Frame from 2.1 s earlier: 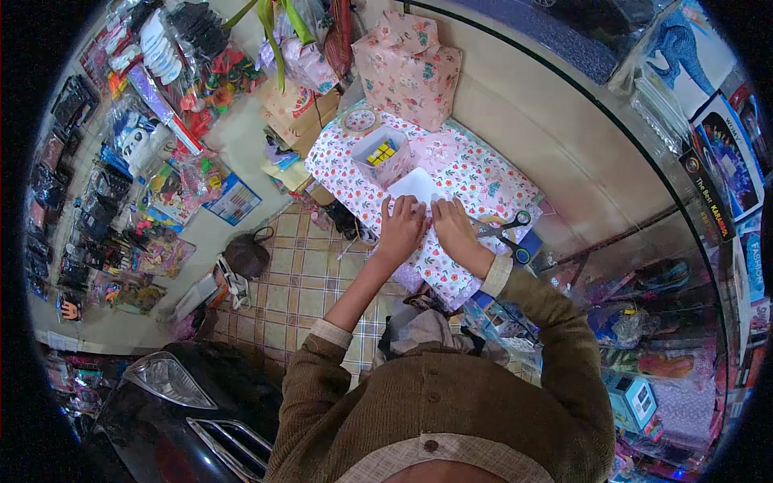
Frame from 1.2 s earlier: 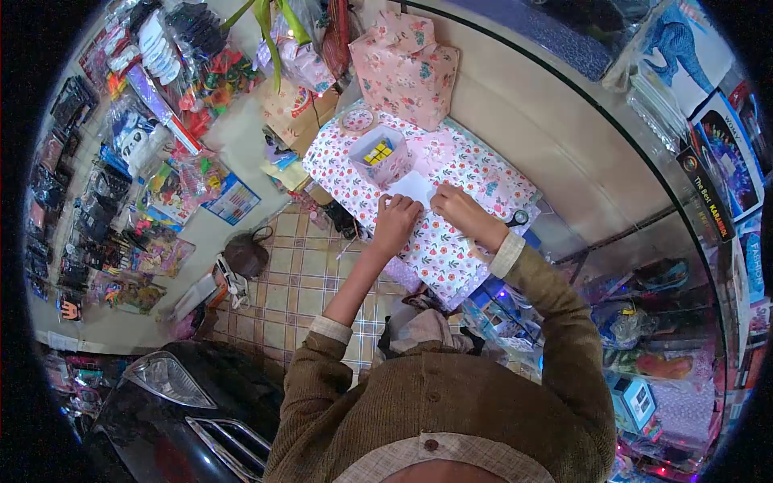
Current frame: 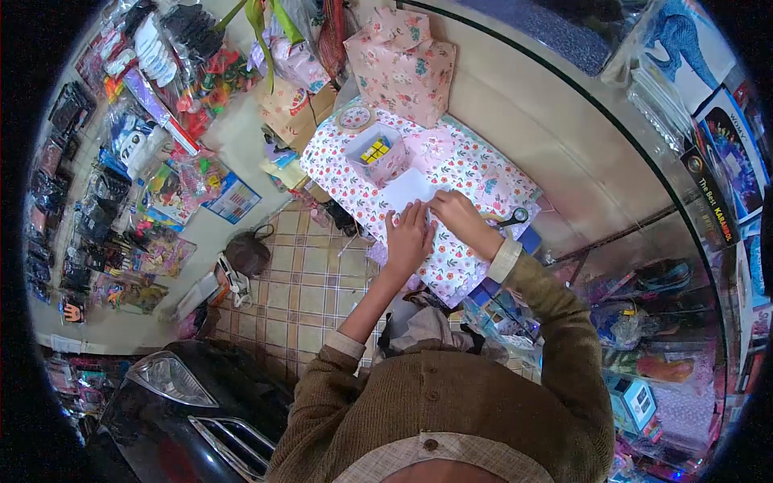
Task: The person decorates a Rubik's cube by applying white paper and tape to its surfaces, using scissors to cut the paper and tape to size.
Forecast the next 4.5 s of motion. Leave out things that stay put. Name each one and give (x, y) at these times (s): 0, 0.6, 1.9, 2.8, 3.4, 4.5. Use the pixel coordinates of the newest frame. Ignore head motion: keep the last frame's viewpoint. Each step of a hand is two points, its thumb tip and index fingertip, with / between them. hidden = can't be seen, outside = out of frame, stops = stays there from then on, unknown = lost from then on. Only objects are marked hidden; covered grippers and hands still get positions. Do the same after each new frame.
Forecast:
left hand: (432, 226)/(421, 204) (424, 214)/(424, 204) (420, 220)/(423, 203) (420, 210)/(417, 200) (420, 206)/(415, 196) (420, 211)/(414, 185)
right hand: (438, 213)/(435, 206) (440, 203)/(438, 201) (443, 204)/(438, 203) (441, 200)/(437, 198) (438, 202)/(432, 196) (426, 203)/(424, 191)

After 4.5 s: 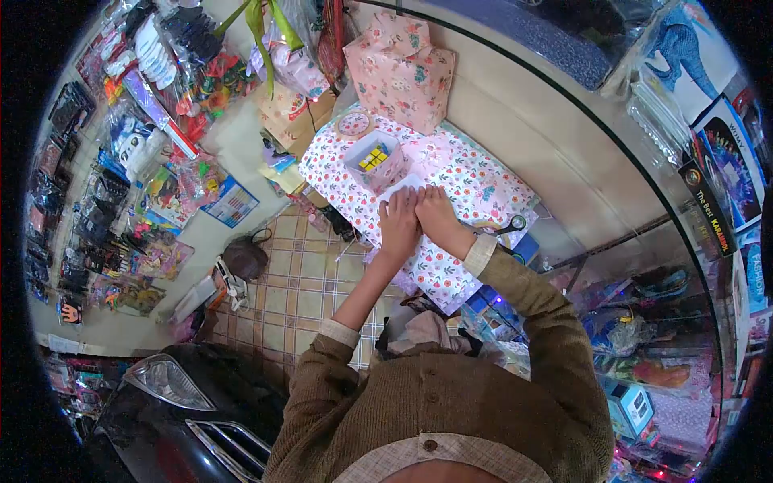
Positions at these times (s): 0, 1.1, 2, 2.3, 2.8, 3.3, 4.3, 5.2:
pink wrapping paper piece with white back: (409, 185) (411, 180) (410, 175) (408, 174) (412, 177) (412, 169) (404, 188) (423, 244)
left hand: (418, 218)/(413, 193) (419, 211)/(409, 183) (419, 205)/(408, 178) (421, 209)/(409, 183) (422, 200)/(407, 176) (408, 192)/(406, 173) (402, 192)/(409, 192) (421, 256)/(424, 250)
right hand: (424, 211)/(422, 198) (426, 206)/(420, 178) (422, 199)/(413, 169) (421, 196)/(412, 165) (434, 190)/(420, 175) (421, 175)/(420, 173) (451, 173)/(443, 153) (430, 246)/(424, 239)

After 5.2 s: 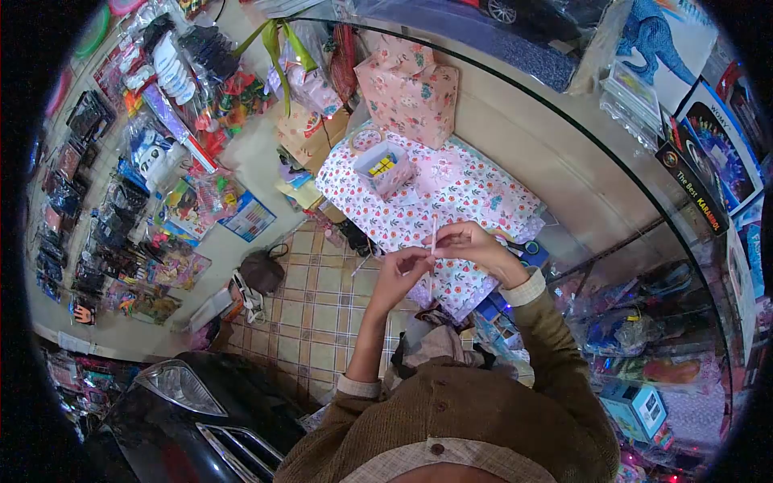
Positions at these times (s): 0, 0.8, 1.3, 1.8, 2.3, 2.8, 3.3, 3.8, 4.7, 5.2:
pink wrapping paper piece with white back: (432, 250) (432, 249) (423, 258) (427, 260) (423, 257) (428, 278) (430, 277) (432, 274) (432, 277) (433, 283)
left hand: (431, 261)/(433, 256) (429, 262)/(428, 255) (423, 264)/(422, 261) (425, 268)/(426, 266) (423, 265)/(424, 260) (415, 296)/(420, 280) (424, 308)/(432, 293) (433, 303)/(437, 290) (434, 307)/(436, 298) (430, 319)/(434, 305)
right hand: (438, 251)/(434, 244) (435, 255)/(433, 249) (430, 258)/(427, 252) (432, 260)/(432, 258) (427, 255)/(428, 252) (434, 268)/(422, 260) (432, 269)/(425, 263) (435, 266)/(431, 259) (435, 270)/(437, 266) (442, 281)/(437, 274)

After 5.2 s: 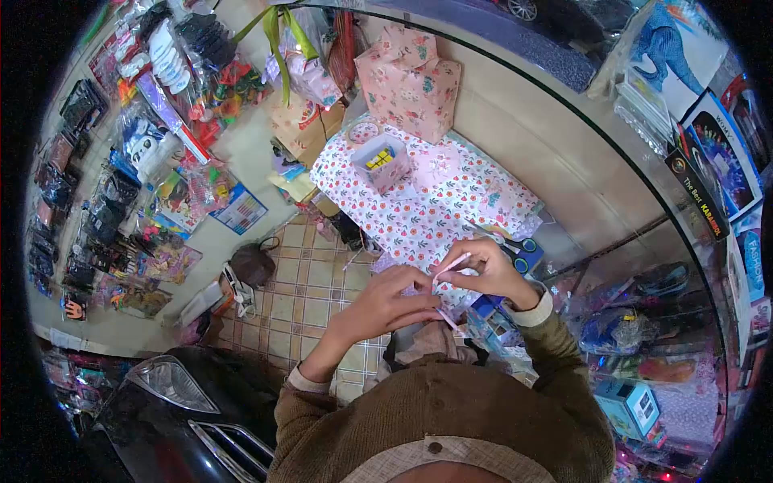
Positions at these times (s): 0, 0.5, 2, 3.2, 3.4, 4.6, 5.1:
pink wrapping paper piece with white back: (435, 280) (431, 277) (442, 253) (432, 260) (423, 247) (440, 229) (441, 229)
black-handled scissors: (506, 244) (506, 244) (506, 244) (501, 237) (502, 232) (524, 215) (524, 215)
roll of clear tape: (494, 243) (494, 243) (494, 243) (494, 243) (494, 243) (491, 213) (498, 219)
left hand: (431, 317)/(435, 302) (424, 312)/(427, 298) (432, 260)/(438, 249) (438, 258)/(446, 258) (421, 245)/(431, 246) (452, 228)/(447, 226) (458, 226)/(449, 217)
right hand: (444, 278)/(438, 271) (436, 274)/(437, 268) (449, 256)/(452, 248) (502, 248)/(502, 223) (507, 249)/(506, 227) (495, 252)/(500, 238) (491, 246)/(500, 235)

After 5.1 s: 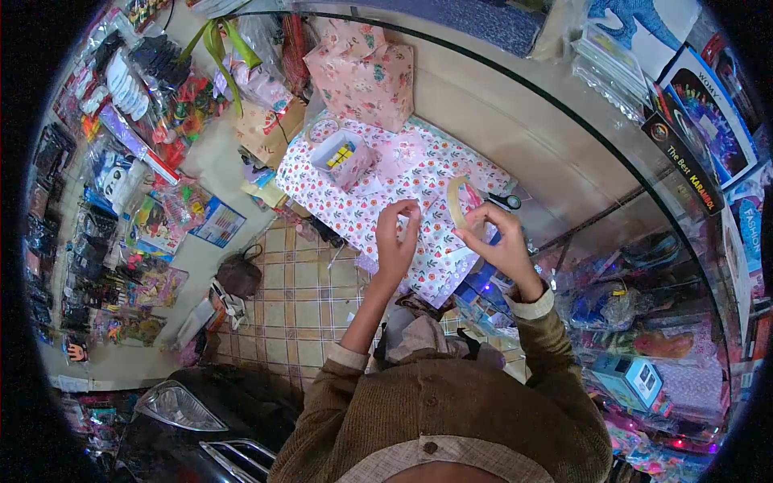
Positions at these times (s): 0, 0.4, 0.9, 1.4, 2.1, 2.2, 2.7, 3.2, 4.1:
pink wrapping paper piece with white back: (407, 222) (407, 235) (407, 224) (418, 231) (416, 222) (415, 223) (414, 222) (388, 239) (392, 252)
black-handled scissors: (493, 198) (493, 198) (493, 198) (487, 196) (486, 219) (480, 222) (481, 222) (488, 206) (486, 208)
roll of clear tape: (464, 205) (457, 217) (472, 228) (471, 238) stops
left hand: (424, 217)/(414, 208) (436, 231)/(429, 213) (420, 213)/(416, 212) (436, 232)/(433, 231) (434, 226)/(433, 224) (436, 225)/(435, 223) (430, 219)/(431, 216) (400, 228)/(402, 240) (413, 259)/(393, 257)
right hand: (459, 235)/(468, 222) (452, 250)/(461, 236) (470, 260)/(475, 250) (504, 214)/(506, 198) (514, 241)/(499, 209) (508, 241)/(492, 214) (505, 236)/(496, 214) (503, 224)/(506, 204) (429, 251)/(425, 256)

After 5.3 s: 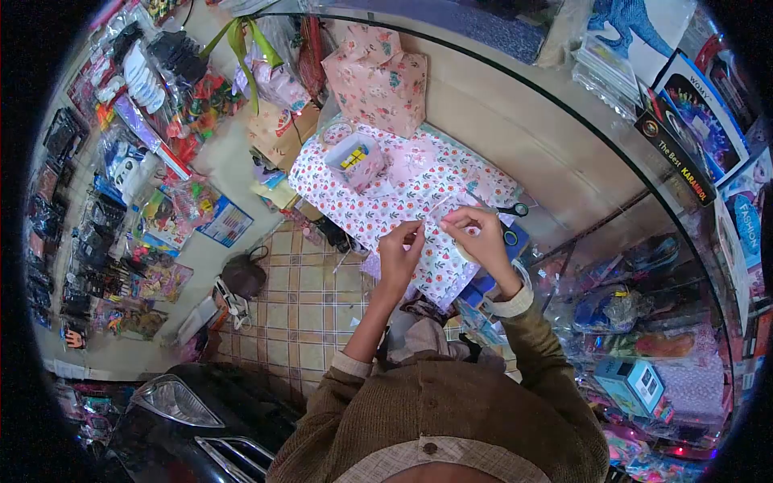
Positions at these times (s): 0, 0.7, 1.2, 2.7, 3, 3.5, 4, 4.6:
pink wrapping paper piece with white back: (420, 227) (415, 222) (412, 218) (417, 218) (420, 219) (425, 220) (410, 218) (377, 216)
left hand: (423, 230)/(421, 223) (416, 232)/(411, 222) (413, 229)/(408, 224) (416, 232)/(414, 211) (414, 228)/(415, 212) (412, 225)/(419, 212) (409, 227)/(408, 211) (374, 231)/(373, 215)
right hand: (444, 226)/(446, 222) (421, 219)/(423, 218) (416, 218)/(419, 216) (425, 220)/(423, 217) (430, 221)/(424, 216) (433, 219)/(426, 215) (419, 219)/(415, 214) (392, 228)/(389, 222)

